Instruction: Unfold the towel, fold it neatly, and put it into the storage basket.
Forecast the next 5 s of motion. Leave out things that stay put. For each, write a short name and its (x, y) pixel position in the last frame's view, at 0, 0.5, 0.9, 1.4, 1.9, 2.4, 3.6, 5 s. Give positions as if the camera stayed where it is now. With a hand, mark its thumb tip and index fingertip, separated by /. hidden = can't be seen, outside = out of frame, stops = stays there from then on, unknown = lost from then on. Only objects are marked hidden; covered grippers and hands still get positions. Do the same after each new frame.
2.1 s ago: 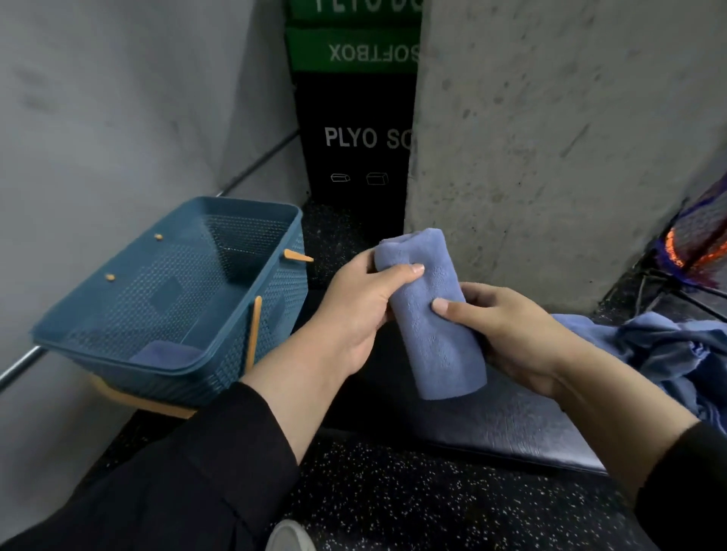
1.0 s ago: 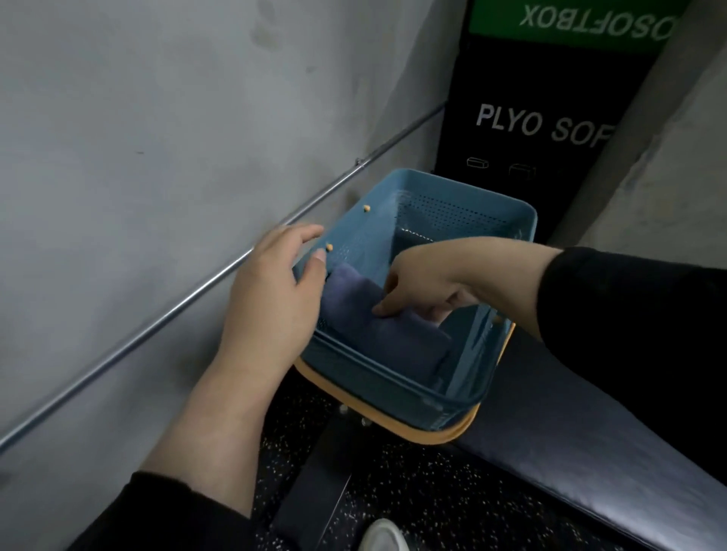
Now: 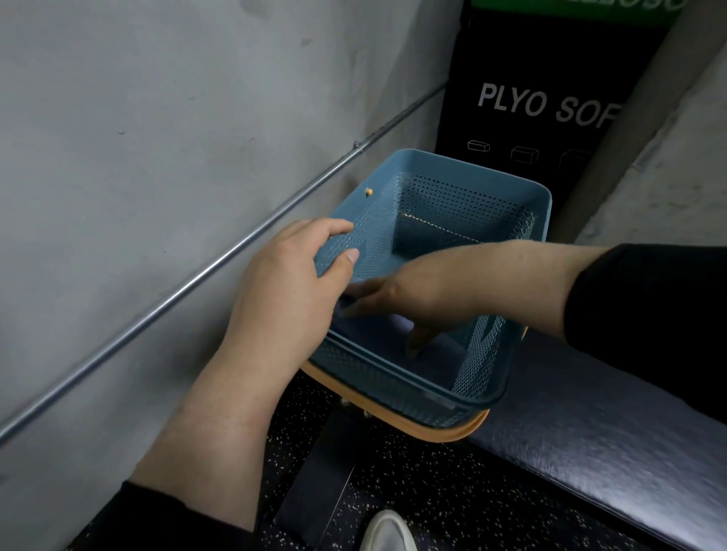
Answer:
blue towel: (392, 344) (396, 351) (398, 353) (423, 354) stops
left hand: (351, 245)/(348, 219) (351, 247)/(348, 220) (350, 247)/(350, 222) (353, 237)/(351, 215) (527, 193)/(522, 167) outside outside outside/(725, 350)
right hand: (408, 353)/(339, 308) (375, 348)/(361, 310) (370, 357)/(357, 328) (359, 330)/(355, 290) (597, 151)/(572, 181) outside outside outside

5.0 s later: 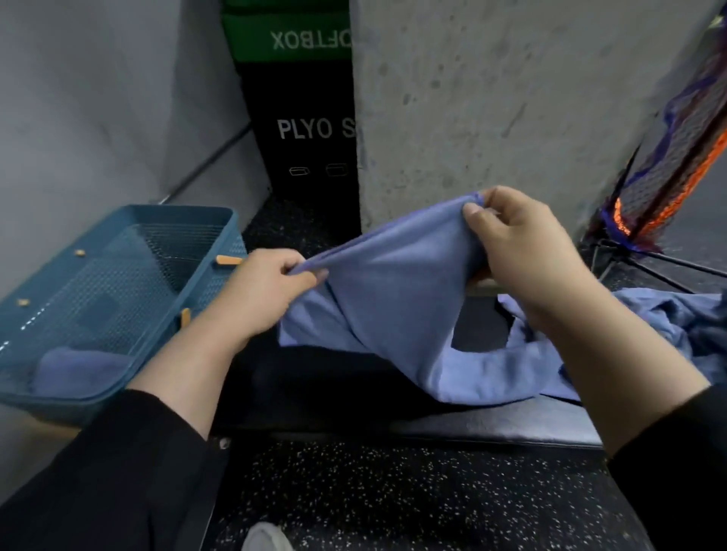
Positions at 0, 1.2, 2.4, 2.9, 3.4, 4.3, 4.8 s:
blue towel: (407, 301) (384, 227) (399, 379) (408, 367) (413, 365) (406, 364) (402, 363)
left hand: (322, 272)/(297, 292) (274, 140)/(291, 165) (325, 385)/(293, 403) (353, 347)/(348, 341) (379, 338)/(375, 309) (382, 361)/(373, 349) (346, 366)/(333, 375)
right hand: (468, 202)/(459, 219) (521, 139)/(514, 158) (474, 382)/(486, 396) (468, 347)/(468, 348) (477, 301)/(469, 297) (445, 360)/(449, 355) (465, 352)/(469, 352)

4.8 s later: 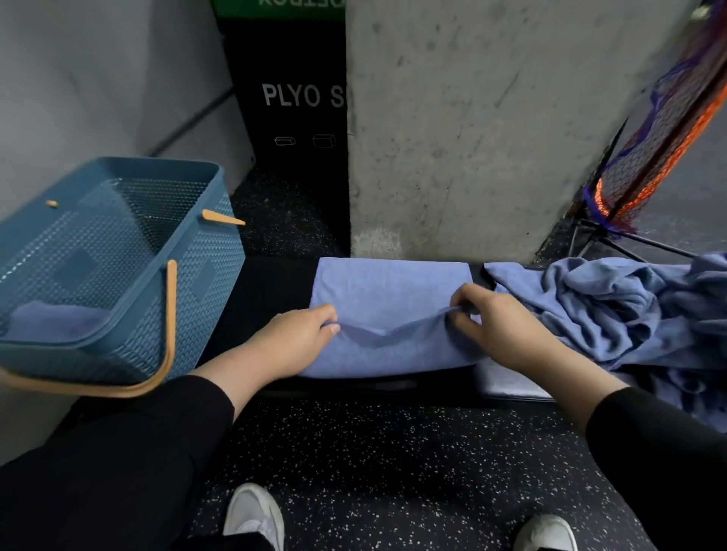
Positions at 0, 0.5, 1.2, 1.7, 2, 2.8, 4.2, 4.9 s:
blue towel: (393, 319) (392, 303) (388, 344) (387, 333) (394, 315) (390, 333) (388, 353) (389, 353)
left hand: (336, 326)/(324, 334) (337, 252)/(337, 259) (333, 321)/(325, 327) (326, 295)/(317, 305) (334, 255)/(324, 265) (334, 298)/(318, 308) (324, 295)/(323, 294) (324, 300)/(322, 299)
right hand: (453, 312)/(457, 312) (447, 279)/(449, 285) (438, 329)/(451, 336) (460, 294)/(465, 308) (451, 261)/(458, 275) (438, 313)/(452, 324) (446, 303)/(447, 297) (451, 301)/(447, 296)

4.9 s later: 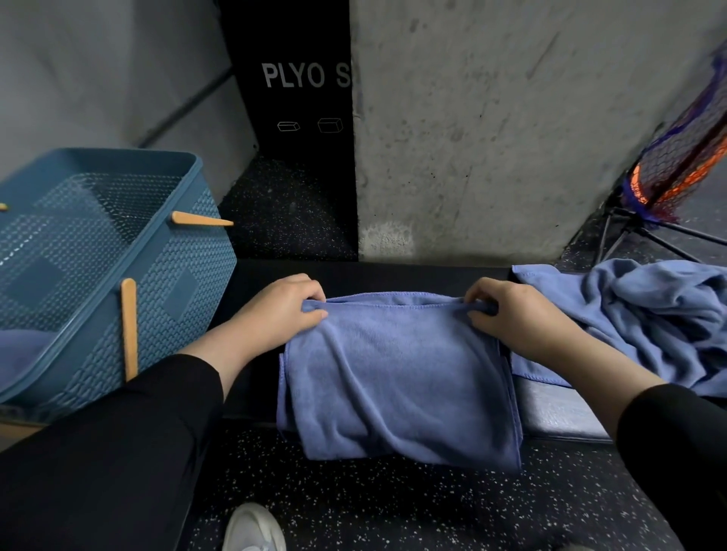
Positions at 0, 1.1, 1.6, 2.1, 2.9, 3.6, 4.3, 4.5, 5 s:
blue towel: (401, 377) (408, 358) (438, 310) (443, 356) (389, 336) (396, 337) (397, 351) (402, 384) (402, 368)
left hand: (325, 313)/(322, 312) (288, 254)/(296, 253) (230, 190)/(244, 217) (238, 118)/(215, 163) (348, 325)/(348, 289) (317, 398)/(333, 371) (279, 325)/(284, 340) (289, 341)/(291, 356) (307, 313)/(304, 325)
right hand: (475, 315)/(470, 309) (538, 259)/(539, 260) (670, 164)/(663, 177) (699, 121)/(667, 129) (426, 346)/(428, 306) (505, 408)/(499, 402) (506, 330)/(502, 337) (509, 331)/(507, 344) (496, 312)/(487, 316)

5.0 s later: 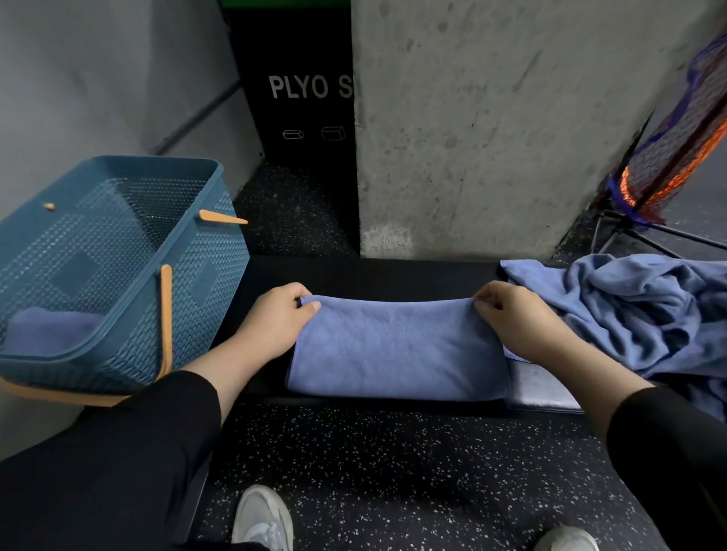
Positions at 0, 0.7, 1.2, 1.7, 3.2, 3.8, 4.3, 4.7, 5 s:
blue towel: (399, 349) (391, 347) (374, 321) (379, 323) (389, 338) (389, 319) (394, 324) (392, 321) (390, 318)
left hand: (314, 301)/(311, 311) (325, 299)/(330, 295) (304, 307)/(307, 296) (334, 340)/(338, 332) (348, 322)/(353, 321) (352, 269)/(345, 255) (383, 331)/(376, 287) (370, 344)/(367, 322) (369, 353)/(368, 322)
right hand: (483, 298)/(475, 303) (432, 321)/(447, 327) (405, 327)/(408, 320) (418, 329)/(411, 324) (437, 315)/(440, 331) (428, 275)/(440, 272) (413, 333)/(414, 292) (414, 373)/(411, 332) (422, 333)/(419, 324)

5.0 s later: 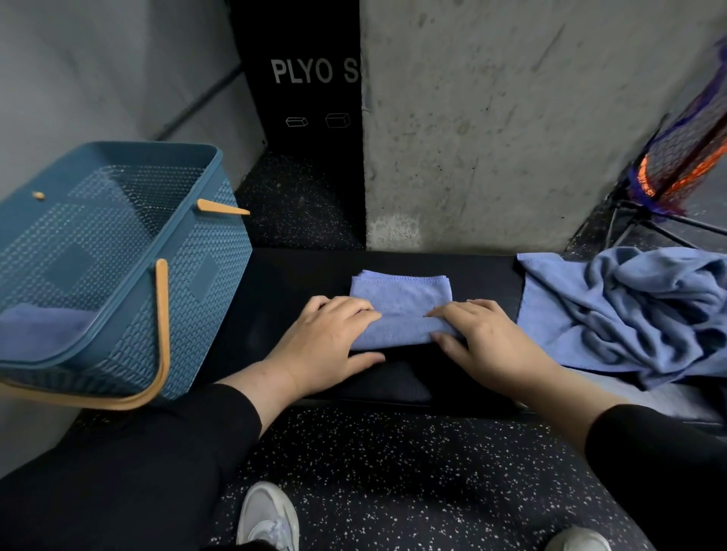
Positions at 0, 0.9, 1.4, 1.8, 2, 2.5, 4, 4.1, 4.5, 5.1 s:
blue towel: (401, 315) (396, 322) (397, 336) (396, 295) (383, 276) (234, 191) (42, 308) (45, 306) (39, 315) (58, 323)
left hand: (379, 352)/(377, 319) (369, 317)/(379, 289) (378, 342)/(377, 298) (368, 274)/(324, 240) (353, 235)/(328, 220) (41, 124)/(34, 100) outside outside outside outside
right hand: (436, 332)/(432, 321) (418, 312)/(414, 300) (408, 340)/(405, 306) (406, 305)/(407, 291) (390, 298)/(389, 258) (208, 170)/(234, 182) outside/(21, 290) outside outside (0, 321)/(29, 306)

